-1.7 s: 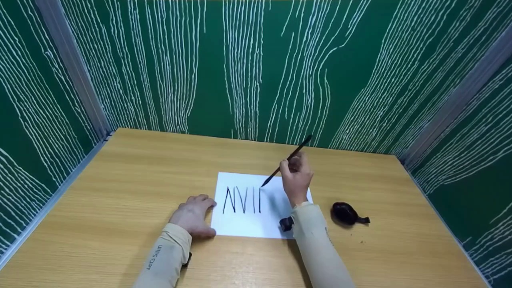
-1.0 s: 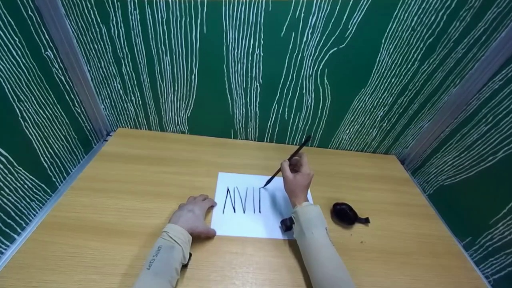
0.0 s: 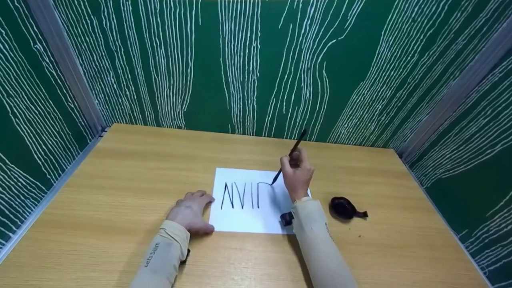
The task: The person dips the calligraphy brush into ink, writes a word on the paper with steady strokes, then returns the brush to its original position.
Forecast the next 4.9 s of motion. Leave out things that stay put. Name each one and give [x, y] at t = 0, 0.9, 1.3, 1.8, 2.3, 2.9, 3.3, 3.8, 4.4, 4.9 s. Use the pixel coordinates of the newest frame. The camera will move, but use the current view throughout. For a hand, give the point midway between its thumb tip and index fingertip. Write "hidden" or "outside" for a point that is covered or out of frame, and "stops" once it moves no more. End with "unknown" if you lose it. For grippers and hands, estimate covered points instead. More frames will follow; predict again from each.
dark calligraphy brush: [289, 157] [288, 160] [286, 161] [281, 165] [273, 168] [268, 168] [270, 167] [284, 159] [299, 161] [305, 162]
right hand: [298, 152] [297, 154] [295, 154] [288, 156] [281, 159] [275, 161] [279, 160] [295, 151] [309, 154] [315, 156]

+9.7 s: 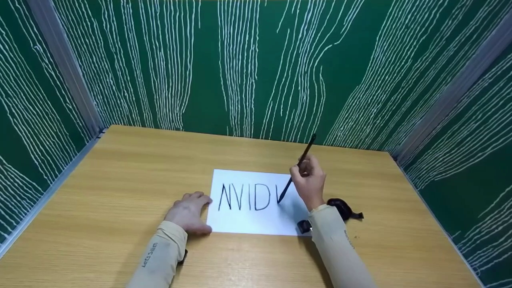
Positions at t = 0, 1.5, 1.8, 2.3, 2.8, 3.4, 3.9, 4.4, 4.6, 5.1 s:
dark calligraphy brush: [298, 168] [297, 170] [313, 161] [311, 160] [308, 160] [306, 162] [305, 162] [305, 164] stops
right hand: [308, 162] [308, 163] [323, 157] [320, 157] [316, 158] stops

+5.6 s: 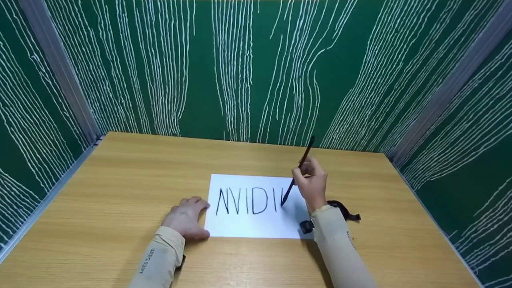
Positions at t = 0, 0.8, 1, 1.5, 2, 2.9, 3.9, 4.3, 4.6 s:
dark calligraphy brush: [298, 170] [300, 172] [312, 162] [308, 163] [305, 164] [304, 166] [306, 168] stops
right hand: [307, 164] [311, 164] [321, 159] [318, 160] [315, 161] [313, 162] [316, 163] stops

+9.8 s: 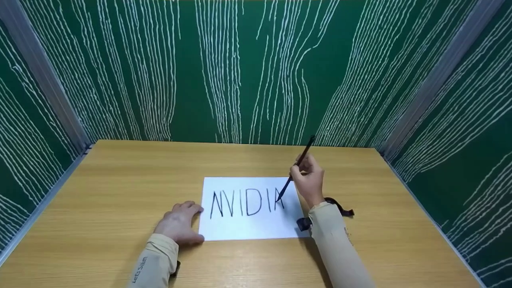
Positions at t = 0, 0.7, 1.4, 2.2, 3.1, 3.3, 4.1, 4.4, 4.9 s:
right hand: [306, 162] [307, 163] [308, 162] [310, 161] [309, 161] [309, 162] [310, 162] [312, 160] [314, 155]

